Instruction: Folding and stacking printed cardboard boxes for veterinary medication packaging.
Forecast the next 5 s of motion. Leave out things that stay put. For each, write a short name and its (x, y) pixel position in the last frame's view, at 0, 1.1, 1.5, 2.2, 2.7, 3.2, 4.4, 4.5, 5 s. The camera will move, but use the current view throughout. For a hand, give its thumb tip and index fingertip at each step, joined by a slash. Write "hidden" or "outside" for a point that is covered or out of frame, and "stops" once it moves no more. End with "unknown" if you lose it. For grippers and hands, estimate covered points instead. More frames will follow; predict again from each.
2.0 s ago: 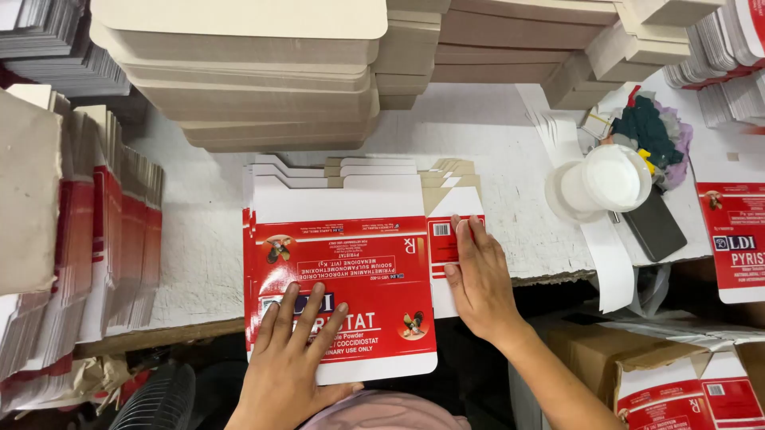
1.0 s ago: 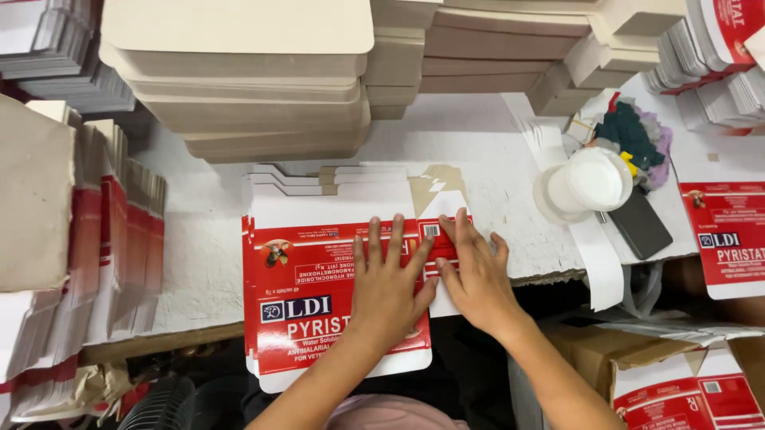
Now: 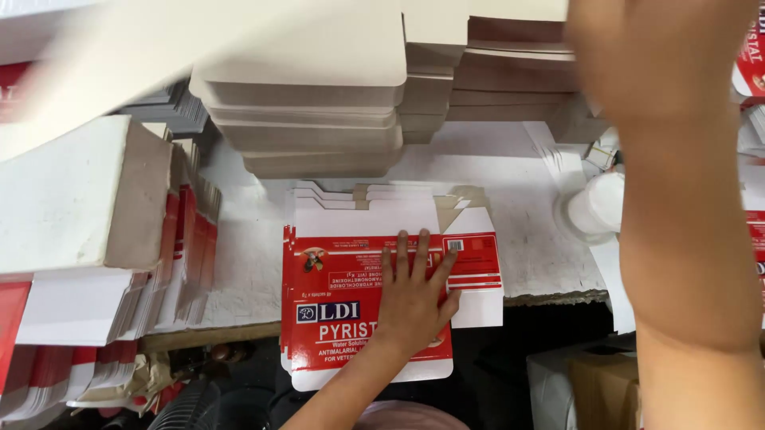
red and white printed carton: (382, 293) (395, 341) (395, 341) hidden hidden hidden hidden hidden hidden
red and white printed carton: hidden (295, 262) (352, 257) (381, 286) (384, 288) (381, 283) (383, 288) stops
left hand: (455, 291)/(450, 248) (343, 327)/(339, 312) (323, 365)/(334, 317) (358, 318)/(326, 260) (365, 335)/(354, 296) (365, 387)/(371, 303) (382, 396)/(371, 309) stops

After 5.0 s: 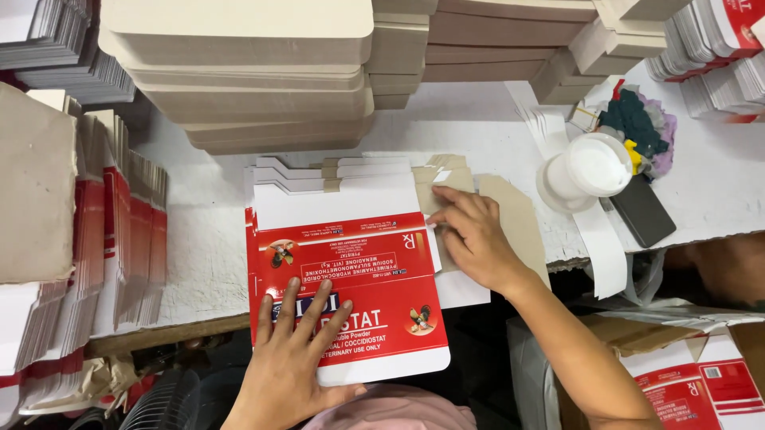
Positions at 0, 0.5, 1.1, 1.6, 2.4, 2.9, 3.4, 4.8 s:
red and white printed carton: (365, 277) (364, 277) (362, 274) (360, 273) (359, 277) (361, 277) (358, 276) (396, 337)
red and white printed carton: (257, 18) (257, 18) (257, 18) (257, 18) (257, 18) outside hidden (306, 265)
left hand: (367, 388)/(345, 304) (368, 389)/(344, 304) (360, 384)/(343, 302) (361, 383)/(344, 301) (442, 279)/(432, 230) (442, 280)/(433, 231) (441, 280)/(430, 230) (358, 374)/(368, 323)
right hand: (448, 233)/(434, 222) (456, 256)/(437, 245) (534, 255)/(532, 210) (450, 255)/(463, 210) (448, 249)/(474, 186) outside (454, 15)/outside (438, 235)/(454, 180)

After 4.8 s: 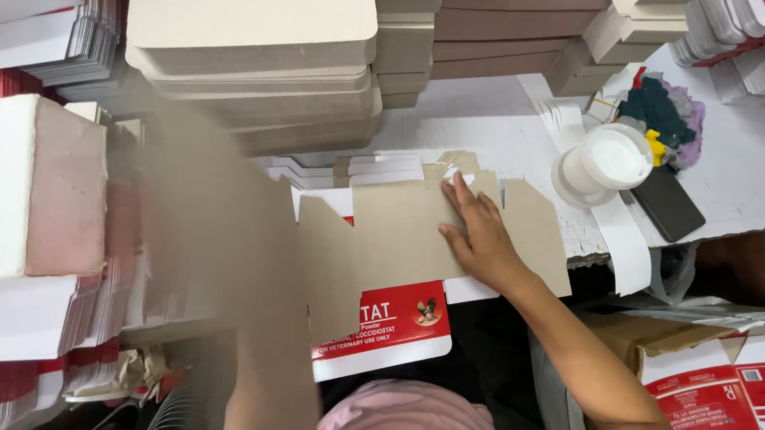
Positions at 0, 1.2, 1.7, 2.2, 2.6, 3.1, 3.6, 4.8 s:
red and white printed carton: (311, 257) (375, 272) (374, 269) (377, 270) (377, 274) (369, 267) (367, 244) (361, 252)
left hand: (358, 360)/(367, 311) (347, 295)/(324, 245) (347, 294)/(324, 243) (349, 292)/(326, 242) (347, 295)/(321, 241) (335, 291)/(307, 240) (336, 287)/(307, 239) (448, 264)/(440, 219)
right hand: (444, 228)/(458, 173) (477, 237)/(454, 220) (480, 249)/(457, 234) (491, 282)/(464, 266) (546, 240)/(566, 199) (518, 262)/(567, 197) (493, 259)/(529, 193) (456, 229)/(478, 167)

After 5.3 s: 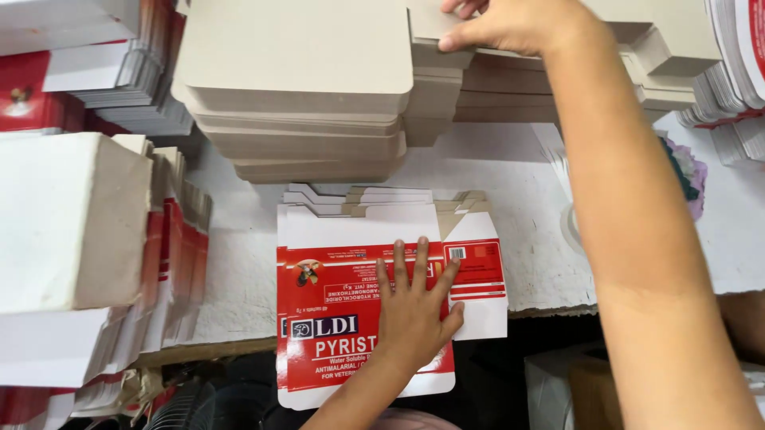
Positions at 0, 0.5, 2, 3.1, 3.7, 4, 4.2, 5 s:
red and white printed carton: (380, 299) (379, 306) (392, 356) hidden hidden hidden hidden hidden
red and white printed carton: (353, 36) hidden (293, 274) (377, 313) (376, 312) (374, 310) (374, 308) (371, 303)
left hand: (459, 306)/(454, 260) (457, 311)/(451, 266) (318, 411)/(319, 369) (336, 327)/(314, 277) stops
right hand: (450, 45)/(454, 17) (500, 223)/(492, 186) (446, 269)/(475, 217) (468, 270)/(458, 237) (466, 268)/(446, 254) (474, 298)/(450, 281) (479, 314)/(453, 296) (508, 303)/(530, 246)

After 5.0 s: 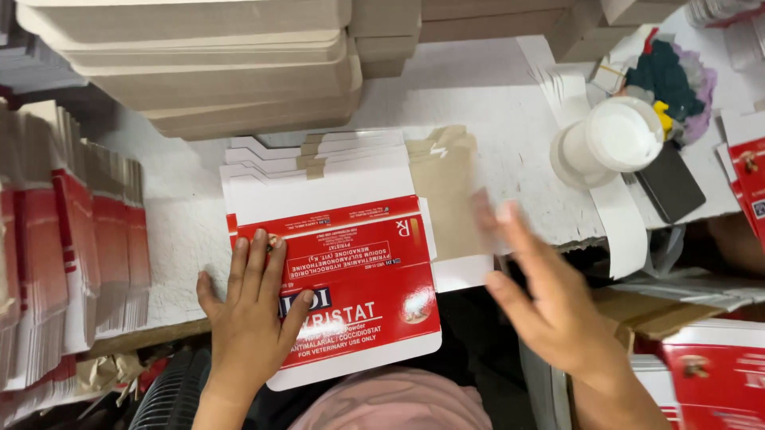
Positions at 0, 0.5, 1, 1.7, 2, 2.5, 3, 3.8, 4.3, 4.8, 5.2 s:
red and white printed carton: (347, 272) (350, 278) (346, 274) (348, 278) (345, 279) (353, 276) (354, 277) (329, 343) (346, 334) (346, 334) hidden
red and white printed carton: outside outside outside outside outside outside hidden (241, 279) (226, 270) (331, 292) (349, 287)
left hand: (309, 298)/(278, 246) (311, 298)/(282, 246) (330, 288)/(307, 232) (434, 287)/(425, 249) (441, 281)/(436, 234) (443, 287)/(438, 241) (442, 287)/(436, 241) (435, 284)/(418, 269) unknown
right hand: (497, 265)/(523, 199) (445, 252)/(461, 200) (439, 251)/(459, 196) (439, 251)/(460, 198) (448, 234)/(470, 176) outside outside (443, 231)/(442, 186) (429, 225)/(433, 176) (431, 228)/(451, 166) (455, 212)/(473, 154)

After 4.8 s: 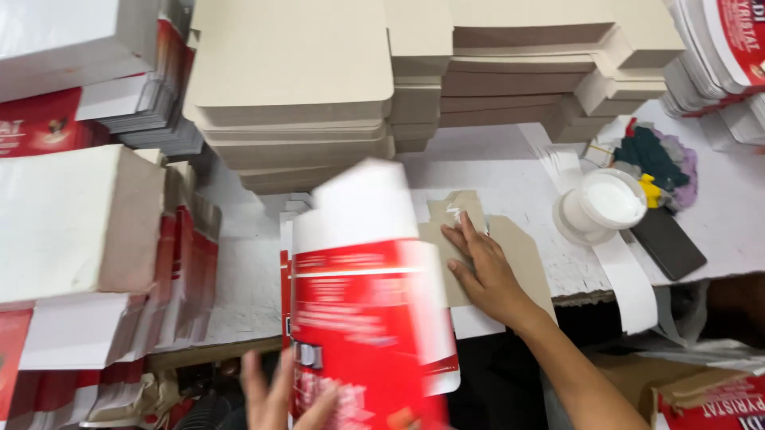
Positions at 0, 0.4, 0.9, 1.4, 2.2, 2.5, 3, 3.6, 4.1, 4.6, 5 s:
red and white printed carton: (371, 305) (384, 305) (379, 302) (377, 301) (377, 301) (376, 299) (372, 298) (369, 290) (374, 293) (376, 289) (379, 289)
left hand: (338, 394)/(328, 376) (344, 331)/(318, 280) (361, 362)/(333, 294) (369, 414)/(357, 329) (380, 404)/(354, 323) (382, 404)/(353, 325) (381, 405)/(353, 326) (379, 401)/(356, 324) (380, 399)/(356, 321) (421, 357)/(393, 306) (461, 364)/(438, 303)
right hand: (451, 260)/(466, 209) (470, 247)/(483, 200) (588, 225)/(622, 192) (577, 223)/(609, 196) (475, 269)/(460, 249) (458, 266)/(444, 250) (467, 291)/(447, 275) (520, 275)/(526, 232) (460, 279)/(470, 235) stops

